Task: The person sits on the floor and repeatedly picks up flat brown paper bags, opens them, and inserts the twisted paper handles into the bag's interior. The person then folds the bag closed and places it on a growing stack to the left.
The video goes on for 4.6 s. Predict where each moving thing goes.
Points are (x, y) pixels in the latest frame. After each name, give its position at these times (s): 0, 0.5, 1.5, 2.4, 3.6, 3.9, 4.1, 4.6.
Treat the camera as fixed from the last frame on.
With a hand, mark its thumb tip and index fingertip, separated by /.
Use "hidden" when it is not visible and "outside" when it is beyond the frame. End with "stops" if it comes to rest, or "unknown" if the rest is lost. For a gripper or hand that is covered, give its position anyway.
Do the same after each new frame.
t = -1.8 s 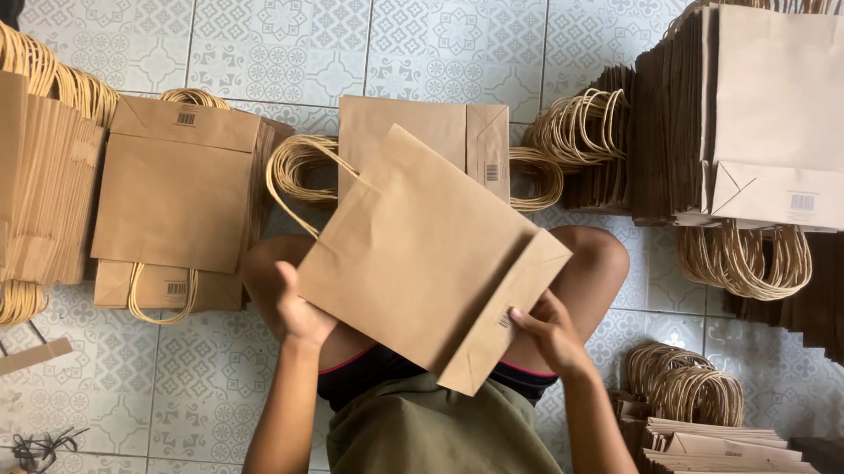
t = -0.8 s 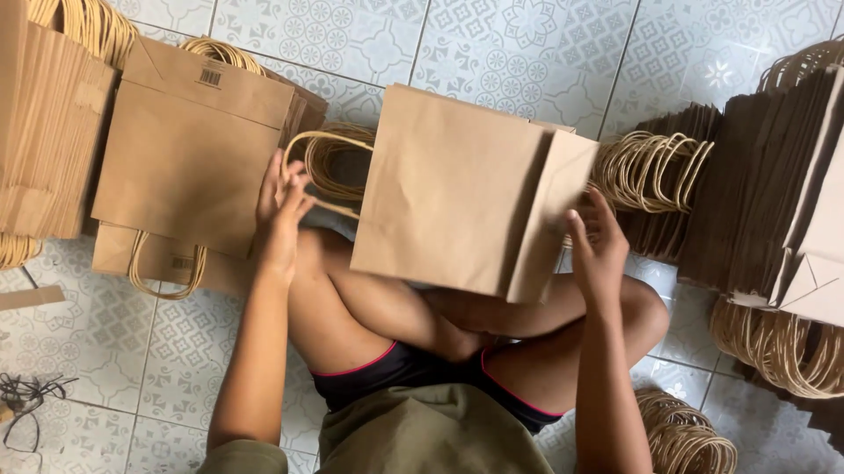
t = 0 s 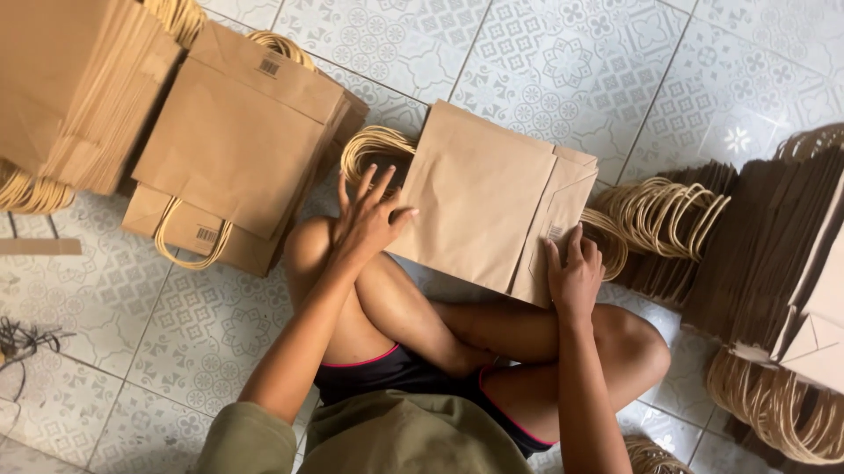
brown paper bag with twisted handles: (491, 204) (542, 228) stops
brown paper bag with twisted handles: (237, 129) (237, 129) (265, 157) (293, 127) (515, 268) (492, 258) (485, 255) (493, 262)
left hand: (415, 212)/(400, 191) (385, 220)/(374, 195) (162, 314)/(151, 305) outside (468, 358)/(444, 295) (426, 341)/(410, 278) (416, 327)/(402, 275) (422, 302)/(412, 280)
right hand: (545, 242)/(577, 226) (548, 231)/(578, 209) (292, 156)/(301, 105) (368, 226)/(384, 197) (486, 356)/(494, 334) (566, 357)/(558, 338) (573, 357)/(569, 330) (564, 320)/(558, 321)

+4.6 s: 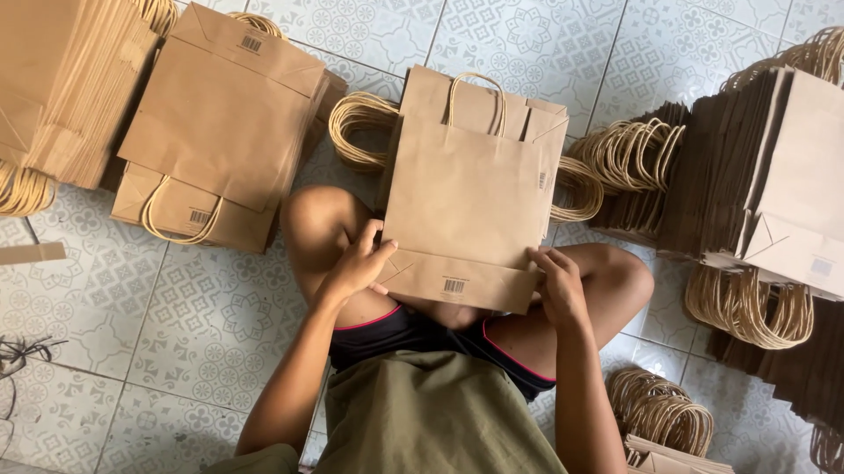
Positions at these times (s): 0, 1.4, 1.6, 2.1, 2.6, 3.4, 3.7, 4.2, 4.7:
brown paper bag with twisted handles: (466, 215) (520, 197) (526, 194) (518, 217) (516, 243) (530, 272) (537, 277) (546, 230) (537, 195)
left hand: (398, 242)/(386, 228) (476, 187)/(459, 139) (487, 192)/(501, 160) (455, 202)/(459, 207) (459, 246)/(497, 239) (464, 331)/(456, 339) (473, 339)/(473, 337) (460, 253)/(423, 170) (453, 212)/(438, 165)
right hand: (534, 252)/(529, 254) (569, 218)/(587, 203) (574, 218)/(591, 199) (596, 232)/(586, 204) (576, 233)/(607, 239) (645, 209)/(646, 178) (644, 216)/(649, 188) (804, 254)/(751, 178) (560, 236)/(614, 204)

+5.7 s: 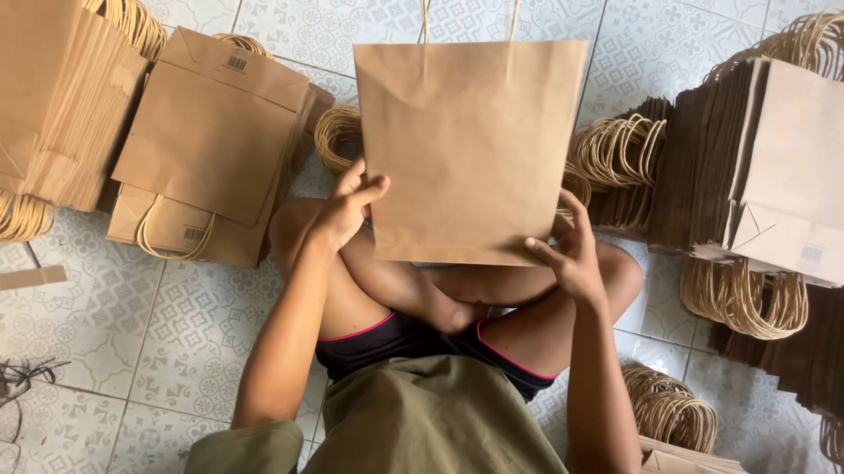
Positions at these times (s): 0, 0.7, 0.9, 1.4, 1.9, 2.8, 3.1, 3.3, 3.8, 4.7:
brown paper bag with twisted handles: (468, 155) (466, 240) (481, 239) (485, 154) (480, 45) (485, 107) (486, 143) (464, 109) stops
left hand: (384, 182)/(379, 154) (261, 186)/(317, 171) (282, 170)/(336, 160) (293, 192)/(315, 186) (306, 118)/(286, 104) (394, 218)/(395, 160) (392, 222)/(392, 167) (391, 225)/(393, 171) (392, 231)/(391, 177) (208, 298)/(213, 280)
right hand: (526, 245)/(559, 189) (545, 280)/(566, 245) (569, 272)/(577, 238) (552, 245)/(563, 233) (550, 136)/(570, 115) (491, 244)/(511, 176) (495, 246)/(512, 181) (496, 252)/(512, 186) (492, 259)/(516, 184) (342, 122)/(341, 112)

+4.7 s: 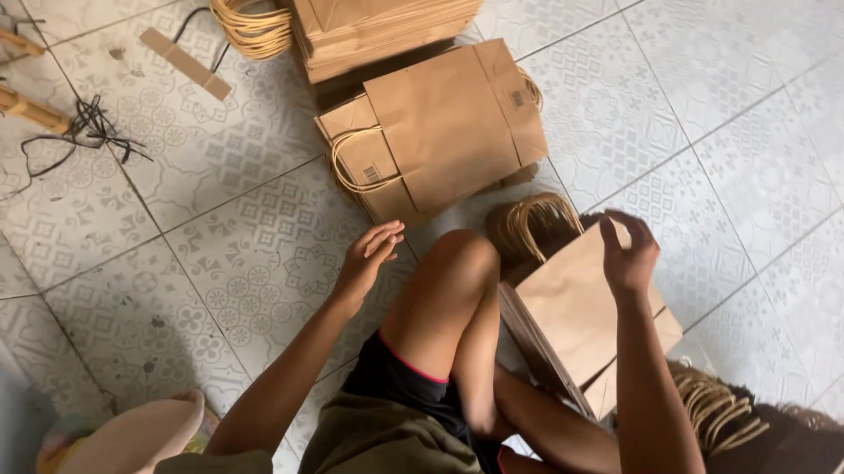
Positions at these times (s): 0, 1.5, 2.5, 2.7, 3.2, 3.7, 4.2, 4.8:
brown paper bag with twisted handles: (455, 125) (614, 321) (576, 337) (567, 326) (567, 317) (612, 354) (656, 334) (651, 358)
left hand: (395, 237)/(398, 223) (598, 261)/(576, 211) (552, 387)/(547, 332) (542, 356)/(541, 309) (558, 310)/(524, 310) (561, 358)/(582, 342) (571, 296)/(598, 277) (710, 357)/(775, 350)
right hand: (603, 219)/(608, 212) (588, 422)/(598, 405) (599, 430)/(598, 428) (628, 446)/(627, 436) (608, 393)/(614, 392) (723, 434)/(688, 401) (769, 421)/(789, 426) (713, 425)/(722, 418)

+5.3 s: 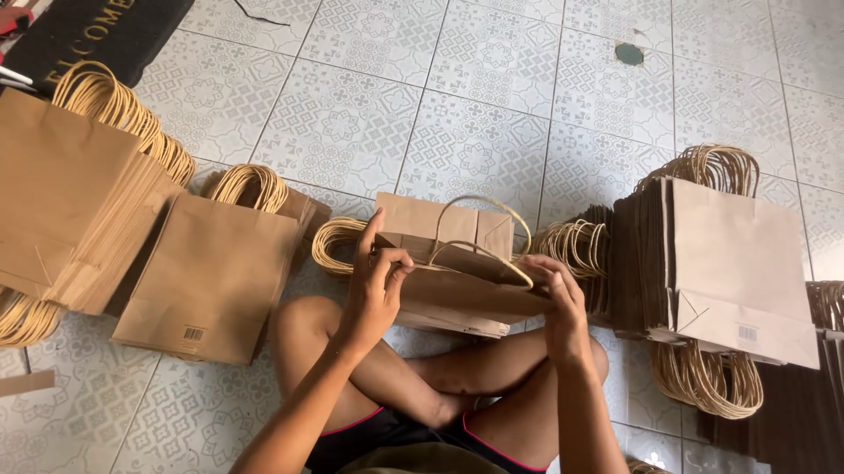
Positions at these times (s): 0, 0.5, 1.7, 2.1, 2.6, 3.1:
brown paper bag with twisted handles: (464, 279) (463, 307) (488, 384) (482, 386) (487, 335) (488, 257)
left hand: (410, 262)/(406, 264) (434, 319)/(415, 315) (418, 432)/(483, 414) (399, 451)/(473, 427) (439, 383)/(462, 386) (432, 282)/(391, 238)
right hand: (555, 271)/(531, 257) (525, 322)/(520, 320) (553, 329)/(561, 328) (565, 349)/(566, 325) (536, 284)/(543, 290) (631, 292)/(616, 240)

